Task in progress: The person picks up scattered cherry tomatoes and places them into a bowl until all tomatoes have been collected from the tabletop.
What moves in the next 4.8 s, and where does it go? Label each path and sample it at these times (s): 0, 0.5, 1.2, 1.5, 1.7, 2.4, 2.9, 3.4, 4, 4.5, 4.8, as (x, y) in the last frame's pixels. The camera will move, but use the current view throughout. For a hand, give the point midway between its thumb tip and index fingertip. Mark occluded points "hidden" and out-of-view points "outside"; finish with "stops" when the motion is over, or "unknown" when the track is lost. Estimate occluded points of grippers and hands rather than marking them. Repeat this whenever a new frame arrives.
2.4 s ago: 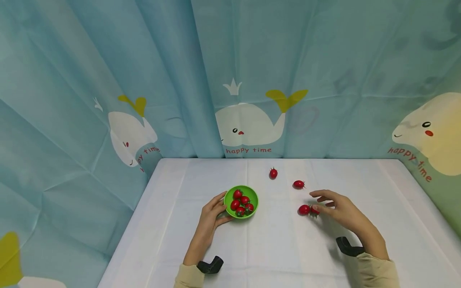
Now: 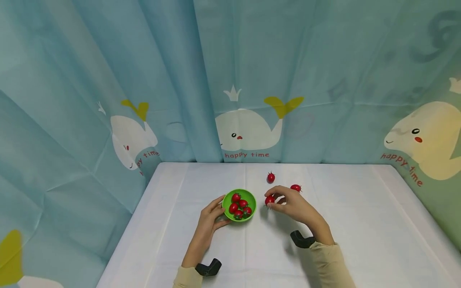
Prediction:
red cherry tomato: (270, 200) (250, 197) (240, 202) stops
right hand: (266, 203) (246, 198) (237, 204) (236, 205) (236, 206) (260, 206) (285, 209) (295, 212) (304, 218) stops

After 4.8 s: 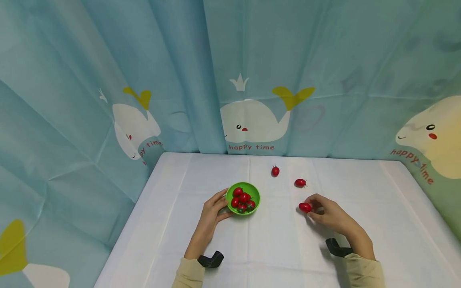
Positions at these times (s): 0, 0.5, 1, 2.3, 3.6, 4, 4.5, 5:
red cherry tomato: (305, 207) (288, 200) (269, 196) (253, 196) stops
right hand: (307, 212) (291, 204) (271, 199) (254, 198) (292, 175) (304, 175) (304, 178) (303, 182)

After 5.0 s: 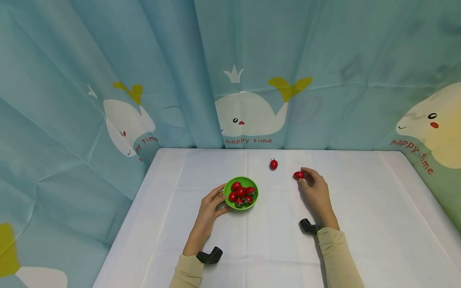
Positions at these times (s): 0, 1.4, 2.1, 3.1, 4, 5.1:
red cherry tomato: (299, 175) (277, 174) (249, 188) (246, 197) (247, 201) (247, 201)
right hand: (302, 176) (280, 176) (253, 189) (248, 196) (272, 155) (272, 166)

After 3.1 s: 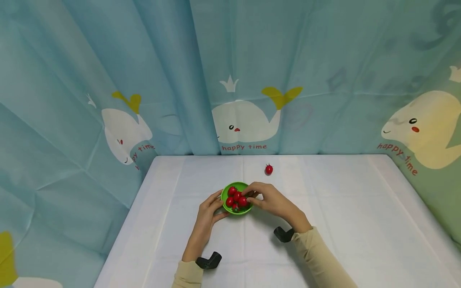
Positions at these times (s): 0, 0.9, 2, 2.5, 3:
red cherry tomato: (269, 170) (269, 170) (272, 169) (263, 173) (248, 186)
right hand: (244, 199) (267, 160) (267, 170) (258, 175) (243, 189)

